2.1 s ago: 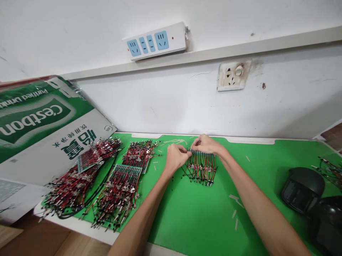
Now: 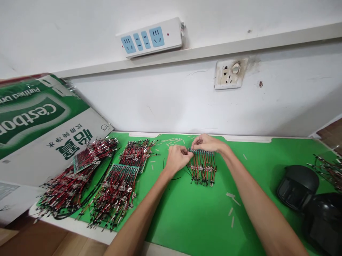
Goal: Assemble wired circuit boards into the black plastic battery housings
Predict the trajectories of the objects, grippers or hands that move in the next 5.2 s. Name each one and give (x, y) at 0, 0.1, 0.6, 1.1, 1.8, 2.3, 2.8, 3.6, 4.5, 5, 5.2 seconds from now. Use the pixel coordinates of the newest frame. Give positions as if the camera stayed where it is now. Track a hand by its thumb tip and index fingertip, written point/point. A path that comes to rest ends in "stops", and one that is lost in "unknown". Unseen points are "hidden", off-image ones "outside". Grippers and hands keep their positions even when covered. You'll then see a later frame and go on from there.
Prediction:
circuit board strip with red and black wires: (203, 164) (202, 164) (204, 164) (204, 164) (203, 164) (204, 164) (205, 165) (208, 166) (207, 167) (211, 169) (210, 171)
left hand: (189, 154)/(187, 158) (184, 155)/(182, 158) (189, 153)/(190, 156) (191, 155)/(191, 160) (191, 154)/(187, 162) (191, 154)/(189, 161) (188, 153)/(186, 160) (189, 152)/(184, 159) (183, 152)/(180, 158) (188, 157)/(187, 154) (180, 154)/(182, 151)
right hand: (193, 149)/(192, 151) (193, 149)/(192, 150) (194, 150)/(192, 150) (196, 151)/(192, 151) (195, 150)/(192, 150) (195, 150)/(192, 150) (194, 151)/(193, 151) (194, 151)/(194, 150) (193, 153)/(194, 153) (200, 154)/(198, 155) (197, 154)/(196, 154)

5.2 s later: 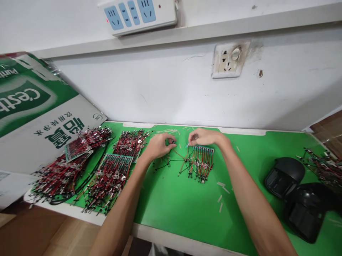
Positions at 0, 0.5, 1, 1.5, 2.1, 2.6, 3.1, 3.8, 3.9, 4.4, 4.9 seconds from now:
small wired circuit board: (189, 156) (183, 158) (184, 155) (189, 158) (188, 157) (180, 148) (170, 146) hidden hidden hidden hidden
left hand: (174, 145)/(176, 142) (177, 144)/(175, 143) (179, 141)/(177, 140) (183, 144)/(181, 142) (183, 141)/(182, 139) (174, 141)/(174, 141) (163, 133)/(166, 132) (190, 146)/(190, 149) (190, 147)/(191, 152) (181, 147)/(179, 151) (185, 148)/(185, 152)
right hand: (191, 146)/(190, 146) (186, 148)/(183, 148) (185, 145)/(186, 147) (189, 148)/(192, 148) (187, 147)/(187, 151) (180, 138)/(176, 139) (173, 135)/(168, 134) (196, 143)/(193, 143) (195, 144)/(193, 144) (196, 146)/(195, 146) (194, 144)/(194, 143)

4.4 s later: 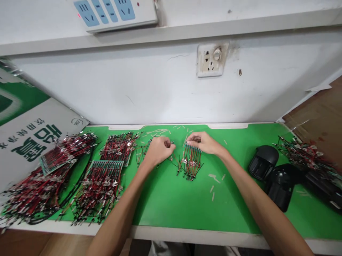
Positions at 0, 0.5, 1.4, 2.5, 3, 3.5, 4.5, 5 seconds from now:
circuit board strip with red and black wires: (192, 159) (191, 162) (196, 162) (199, 162) (197, 161) (195, 159) (195, 160) (203, 156)
left hand: (172, 146)/(171, 150) (177, 147)/(177, 151) (185, 148)/(183, 153) (175, 147)/(174, 150) (186, 149)/(185, 153) (180, 148)/(178, 154) (187, 147)/(183, 156) (176, 151)/(173, 156)
right hand: (187, 144)/(186, 144) (185, 142)/(185, 142) (188, 145)/(188, 143) (187, 144)/(185, 142) (187, 142)/(186, 143) (187, 140)/(187, 141) (187, 142)/(186, 142) (192, 139)/(191, 138)

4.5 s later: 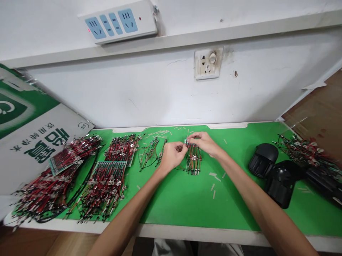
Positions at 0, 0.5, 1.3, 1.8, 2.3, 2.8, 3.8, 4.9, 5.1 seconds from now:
circuit board strip with red and black wires: (193, 156) (201, 152) (200, 158) (202, 160) (198, 152) (194, 158) (192, 158) (207, 157) (204, 155)
small wired circuit board: hidden (187, 158) (189, 163) (188, 163) (169, 168) hidden hidden hidden hidden
left hand: (187, 146)/(183, 155) (177, 151)/(175, 156) (192, 159)/(193, 158) (189, 157)/(190, 160) (180, 144)/(180, 146) (187, 149)/(187, 152) (186, 146)/(187, 149) (176, 153)/(175, 156) (177, 151)/(177, 151)
right hand: (187, 142)/(186, 141) (192, 139)/(191, 138) (191, 146)/(190, 143) (194, 149)/(193, 147) (192, 140)/(191, 139) (189, 143)/(188, 143) (189, 142)/(188, 142) (196, 144)/(196, 143) (195, 142)/(194, 142)

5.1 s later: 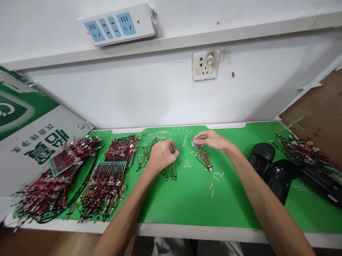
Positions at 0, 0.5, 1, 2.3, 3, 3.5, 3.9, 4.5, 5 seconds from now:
circuit board strip with red and black wires: (203, 155) (191, 160) (198, 159) (203, 158) (189, 161) (201, 159) (191, 160) hidden hidden
small wired circuit board: hidden hidden hidden hidden hidden hidden hidden (187, 156) (178, 159)
left hand: (176, 151)/(176, 151) (186, 150)/(186, 155) (181, 151)/(179, 156) (178, 156)/(176, 160) (188, 151)/(187, 156) (175, 156)/(173, 160) (188, 150)/(189, 152) (184, 148)/(183, 151) (180, 147)/(180, 141)
right hand: (193, 142)/(193, 142) (187, 144)/(186, 145) (191, 145)/(192, 145) (198, 145)/(199, 144) (190, 146)/(188, 146) (200, 147)/(198, 146) (191, 147)/(188, 146) (191, 145)/(186, 142) (211, 138)/(204, 138)

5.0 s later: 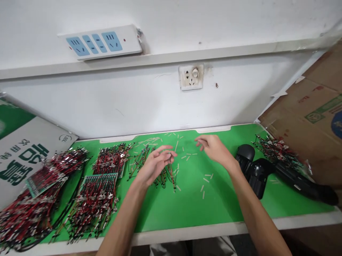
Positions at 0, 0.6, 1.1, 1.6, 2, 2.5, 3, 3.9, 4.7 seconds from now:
black plastic battery housing: (244, 157) (235, 158) (212, 175) (208, 191) stops
small wired circuit board: (171, 168) (183, 187) (180, 195) (194, 199) (203, 200) hidden hidden hidden hidden
left hand: (172, 156)/(172, 149) (181, 191)/(187, 185) (180, 200)/(184, 195) (190, 201)/(197, 199) (200, 200)/(204, 200) (203, 195)/(208, 194) (200, 199)/(208, 192) (205, 196)/(205, 182) (204, 196)/(208, 184)
right hand: (201, 144)/(194, 145) (232, 152)/(235, 140) (211, 174)/(213, 161) (210, 201)/(215, 189) (208, 198)/(209, 182) (210, 198)/(207, 188) stops

